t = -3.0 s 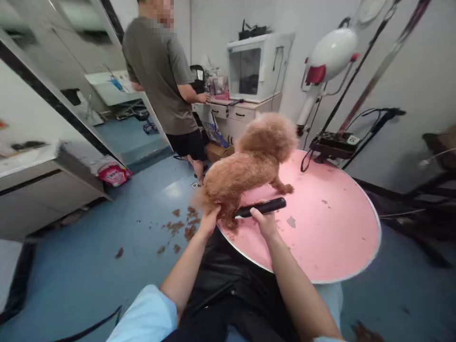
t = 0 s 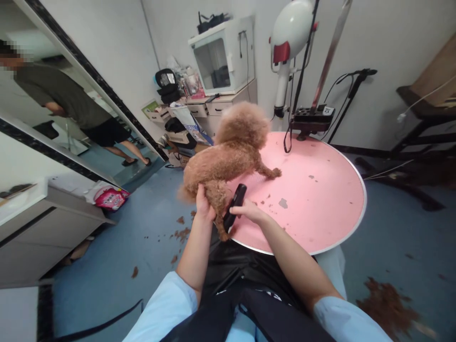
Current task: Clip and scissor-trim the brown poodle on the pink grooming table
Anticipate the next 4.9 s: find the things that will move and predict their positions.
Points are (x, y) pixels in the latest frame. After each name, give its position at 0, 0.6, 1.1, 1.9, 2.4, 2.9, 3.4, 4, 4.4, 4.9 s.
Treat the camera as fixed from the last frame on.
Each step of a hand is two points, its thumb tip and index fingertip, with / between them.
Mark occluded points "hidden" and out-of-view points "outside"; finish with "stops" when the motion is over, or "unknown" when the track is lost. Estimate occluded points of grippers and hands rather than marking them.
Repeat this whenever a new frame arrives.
black electric hair clipper: (234, 206) (253, 189) (262, 191) (249, 194) (260, 210) (247, 209) (243, 207) (250, 196) (254, 194) (242, 186)
brown poodle: (224, 161) (225, 167) (227, 164) (229, 161) (237, 161) stops
left hand: (202, 181)/(216, 180) (208, 191)/(219, 190) (213, 205)/(216, 212) (199, 197)/(208, 196) (201, 190)/(209, 189) (203, 187)/(211, 179) (202, 183)/(206, 179) stops
right hand: (233, 208)/(235, 205) (248, 188)/(252, 185) (252, 188)/(255, 186) (244, 195)/(247, 189) (250, 204)/(253, 198) (239, 211)/(247, 201) (236, 205)/(243, 197) (237, 194)/(242, 187) (243, 192)/(246, 187) (234, 189)/(238, 183)

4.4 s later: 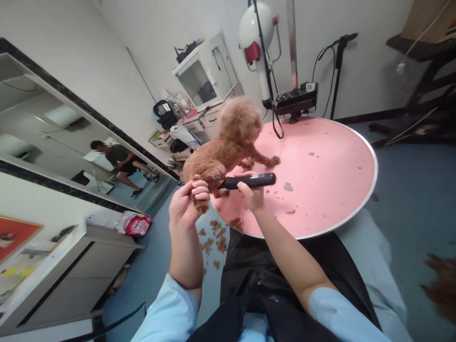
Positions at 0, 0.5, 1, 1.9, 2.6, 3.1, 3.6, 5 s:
black electric hair clipper: (248, 181) (236, 177) (232, 177) (249, 177) (230, 177) (233, 177) hidden (240, 190)
right hand: (236, 182)/(239, 176) (229, 182)/(231, 175) (223, 181)/(224, 173) (236, 178)/(236, 174) (223, 178)/(226, 177) (227, 179)/(226, 174) unknown

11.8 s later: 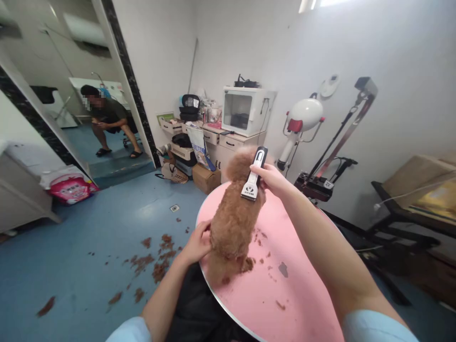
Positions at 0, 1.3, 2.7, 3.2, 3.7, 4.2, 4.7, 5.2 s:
black electric hair clipper: (254, 174) (216, 181) (258, 230) (295, 285) (270, 274) (296, 269) (305, 258) (360, 290)
brown poodle: (236, 215) (255, 224) (242, 208) (253, 212) (261, 211) (257, 207) (262, 202) hidden
left hand: (217, 239)/(218, 219) (263, 265)/(262, 252) (253, 227)/(262, 235) (262, 236)/(275, 249) (276, 234)/(290, 246) (275, 227)/(293, 245) (283, 234)/(289, 237) unknown
right hand: (250, 162)/(254, 166) (210, 187)/(215, 185) (240, 249)/(247, 236) (280, 284)/(283, 264) (274, 273)/(273, 258) (275, 257)/(281, 245) (286, 264)/(295, 248) (331, 272)/(351, 276)

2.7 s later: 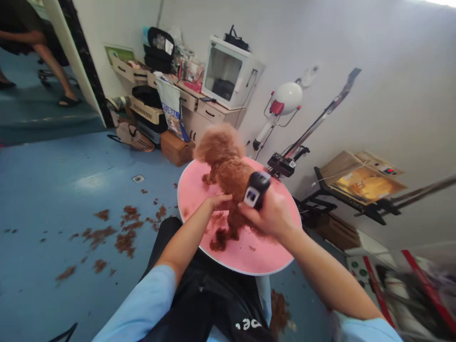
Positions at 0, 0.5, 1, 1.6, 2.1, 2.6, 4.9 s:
black electric hair clipper: (255, 192) (278, 230) (256, 226) (276, 221) (283, 213) (312, 230) (260, 227)
brown poodle: (232, 177) (241, 181) (248, 180) (243, 177) (248, 173) hidden hidden
left hand: (242, 193)/(247, 200) (248, 200)/(255, 210) (261, 198)/(268, 207) (259, 193)/(269, 207) (263, 199)/(266, 201) unknown
right hand: (239, 208)/(243, 198) (267, 231)/(270, 217) (259, 225)/(259, 215) (260, 214)/(265, 205) (269, 218)/(276, 207) (296, 221)/(308, 223) (255, 225)/(261, 217)

